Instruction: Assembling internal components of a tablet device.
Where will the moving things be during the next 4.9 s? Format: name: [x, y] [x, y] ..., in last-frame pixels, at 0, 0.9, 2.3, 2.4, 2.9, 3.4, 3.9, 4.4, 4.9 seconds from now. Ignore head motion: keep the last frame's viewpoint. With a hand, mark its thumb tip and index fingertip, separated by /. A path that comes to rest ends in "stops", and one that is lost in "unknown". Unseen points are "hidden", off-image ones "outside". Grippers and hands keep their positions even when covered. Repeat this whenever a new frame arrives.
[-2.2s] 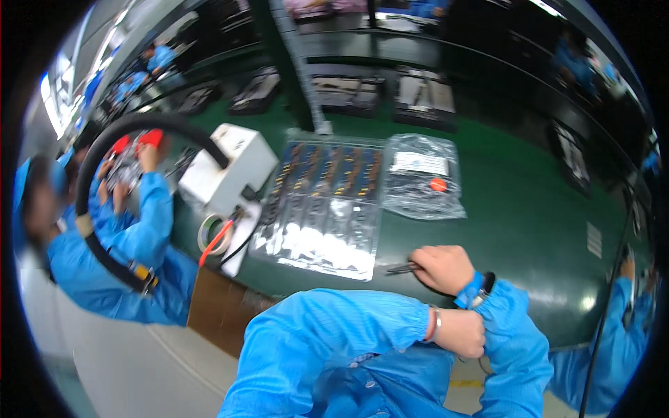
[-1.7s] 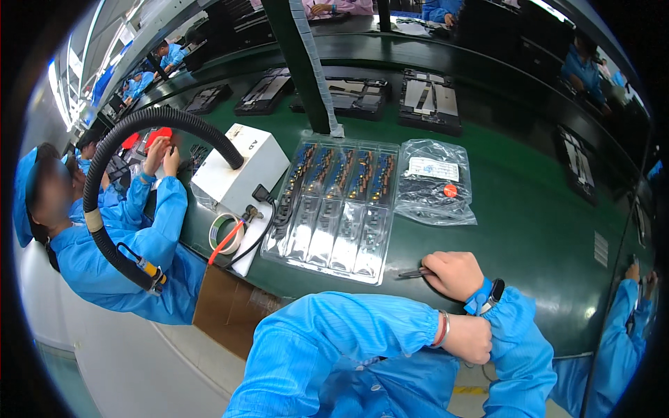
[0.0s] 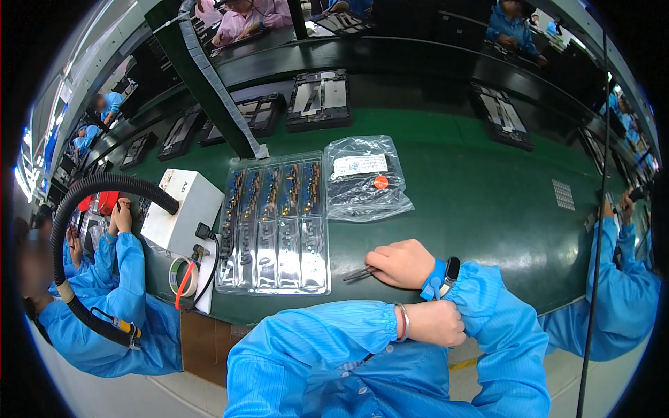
tablet assembly with exposed silver and black internals: [502, 113] [502, 113] [477, 104] [477, 103] [482, 116] [479, 237] [459, 244] [428, 279] [398, 281]
black tablet carrier tray: [502, 120] [502, 120] [477, 111] [476, 109] [482, 123] [478, 242] [457, 250] [427, 281] [412, 286]
black tweezers: [363, 273] [363, 273] hidden hidden hidden [470, 309] [519, 194] [499, 307] [524, 324]
left hand: [448, 336]/[446, 331] [447, 335]/[446, 332] [434, 294]/[413, 308] [434, 297]/[415, 310] [439, 278]/[420, 290] [437, 289]/[411, 308] [443, 326]/[432, 297] [372, 332]/[355, 305] [348, 306]/[337, 275]
right hand: [372, 271]/[371, 262] [372, 270]/[373, 262] [484, 124]/[481, 131] [484, 119]/[477, 126] [493, 133]/[490, 147] [482, 283]/[469, 288] [511, 189]/[511, 189] [485, 309]/[498, 285] [502, 303]/[491, 299]

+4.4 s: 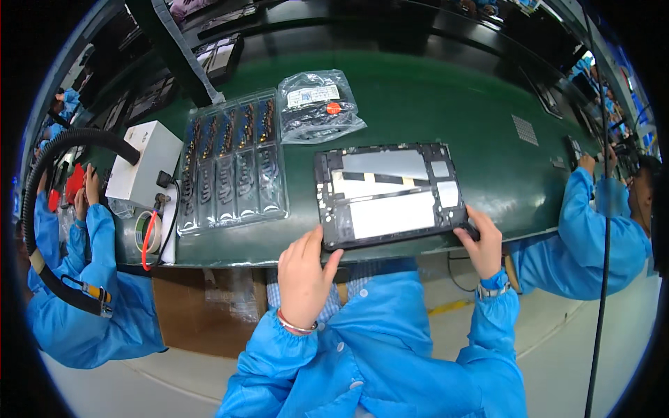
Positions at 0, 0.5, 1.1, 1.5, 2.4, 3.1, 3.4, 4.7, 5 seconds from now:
tablet assembly with exposed silver and black internals: [390, 193] [358, 185] stops
black tablet carrier tray: [390, 199] [365, 188] stops
black tweezers: [469, 229] [498, 233] [334, 119] [361, 130] [361, 148] [367, 143] [476, 202] [156, 306] [149, 300]
left hand: [338, 255]/[317, 226] [309, 223]/[294, 188] [318, 154]/[305, 143] [314, 163]/[310, 150] [315, 176]/[309, 160] [325, 204]/[334, 183] [354, 263]/[349, 234] [144, 320]/[144, 310] [137, 316]/[140, 309]
right hand: [455, 232]/[466, 206] [470, 211]/[458, 209] [317, 132]/[313, 123] [340, 143]/[334, 132] [344, 157]/[337, 144] [352, 152]/[346, 141] [461, 199]/[462, 186] [141, 312]/[143, 315] [137, 306]/[140, 310]

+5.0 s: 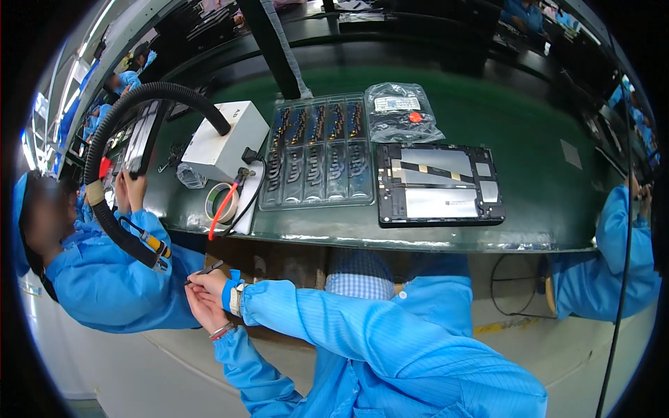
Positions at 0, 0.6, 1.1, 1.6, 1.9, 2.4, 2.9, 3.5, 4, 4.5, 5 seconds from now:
black tweezers: [205, 272] [492, 155] [462, 140] [469, 145] [468, 146] [494, 132] [512, 214] [526, 210] [532, 212] [472, 220] [476, 222]
black flex cable with gold connector: hidden hidden hidden hidden hidden hidden hidden hidden [270, 124] [438, 234] [452, 177]
left hand: [186, 285]/[192, 279] [285, 229]/[294, 244] [425, 145]/[428, 124] [432, 159]/[437, 145] [420, 142]/[427, 127] [415, 137]/[421, 124] [369, 241]/[367, 216] [271, 129]/[273, 130] [265, 130]/[263, 123] [415, 244]/[428, 239] [440, 209]/[449, 192]
right hand: [191, 275]/[192, 279] [455, 159]/[450, 151] [452, 143]/[449, 139] [455, 148]/[453, 143] [455, 150]/[452, 144] [475, 134]/[469, 136] [504, 207]/[505, 203] [518, 201]/[518, 200] [527, 201]/[523, 199] [446, 222]/[427, 215] [445, 213]/[439, 201]

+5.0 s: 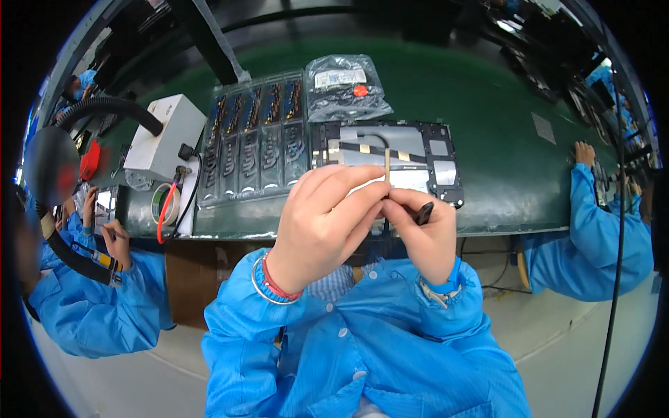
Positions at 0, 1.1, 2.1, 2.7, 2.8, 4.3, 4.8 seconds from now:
black tweezers: [421, 214] [381, 259] [395, 250] [377, 281] [381, 277] [403, 152] [399, 152]
black flex cable with gold connector: [387, 165] [349, 241] [342, 230] [329, 239] [332, 237] [383, 128] [388, 128]
left hand: [372, 205]/[379, 186] [222, 285]/[220, 286] [337, 238]/[328, 226] [305, 227]/[302, 216] [298, 226]/[296, 215] [359, 116]/[376, 99] [366, 123]/[383, 105]
right hand: [382, 206]/[375, 193] [355, 251]/[347, 235] [347, 239]/[345, 219] [335, 248]/[332, 230] [338, 250]/[334, 232] [401, 142]/[393, 132] [399, 142]/[391, 131]

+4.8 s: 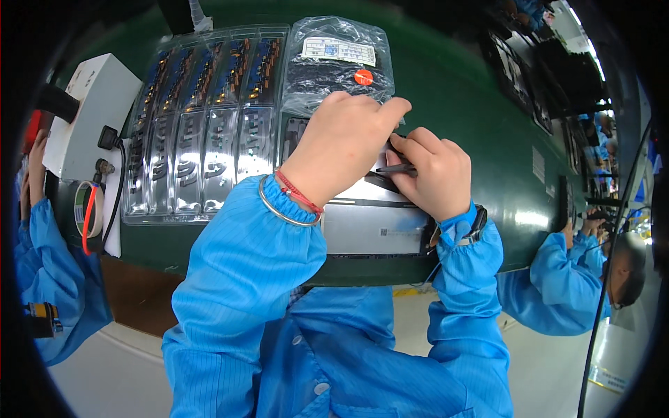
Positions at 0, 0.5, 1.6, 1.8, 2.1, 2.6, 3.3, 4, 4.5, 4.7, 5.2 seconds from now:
tablet assembly with exposed silver and black internals: [366, 199] [366, 199] [366, 199] [366, 199] [366, 199] [366, 199] [364, 188] [379, 202] [511, 304] [464, 312] [502, 318]
black tweezers: [397, 169] [474, 188] [477, 166] [467, 163] [461, 163] [483, 169] [398, 160] [399, 153] hidden hidden hidden
black flex cable with gold connector: [393, 138] [426, 175] [414, 153] [408, 151] stops
left hand: [365, 123]/[396, 105] [379, 153]/[402, 133] [367, 152]/[382, 143] [373, 155]/[381, 146] [383, 170]/[384, 164] [379, 169]/[387, 155] [367, 317]/[391, 287] [401, 249]/[407, 233] [445, 337]/[489, 328] [414, 343]/[470, 346] [421, 337]/[480, 346]
right hand: [399, 156]/[395, 141] [451, 194]/[453, 169] [453, 162]/[454, 152] [448, 161]/[451, 149] [449, 162]/[449, 149] [468, 156]/[473, 142] [409, 157]/[385, 132] [406, 168]/[384, 147] [473, 178]/[523, 121] [521, 223]/[563, 183] [552, 153]/[573, 89]

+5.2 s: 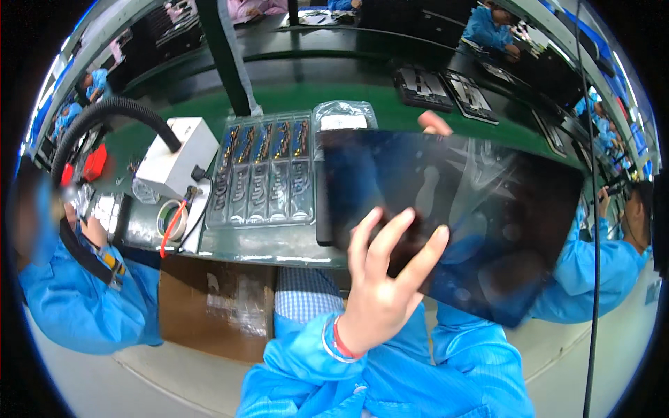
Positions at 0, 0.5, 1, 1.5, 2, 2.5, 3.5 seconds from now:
tablet assembly with exposed silver and black internals: [450, 214] [370, 197] [375, 206] [375, 206] [375, 206] [404, 185] [297, 78]
black tablet carrier tray: [376, 207] [376, 207] [376, 207] [376, 207] [376, 207] [405, 192] [297, 86]
black tweezers: hidden [385, 170] [392, 171] [390, 181] [453, 186] [500, 209] [344, 69]
left hand: [415, 270]/[440, 235] [396, 218]/[400, 205] [373, 197]/[376, 177] [374, 198]/[374, 173] [322, 242]/[301, 204] [339, 232]/[325, 194] [406, 249]/[413, 242]
right hand: [433, 117]/[426, 81] [391, 174]/[377, 161] [399, 171]/[375, 165] [391, 177]/[375, 167] [449, 190]/[441, 165] [482, 206]/[474, 190] [328, 73]/[335, 80]

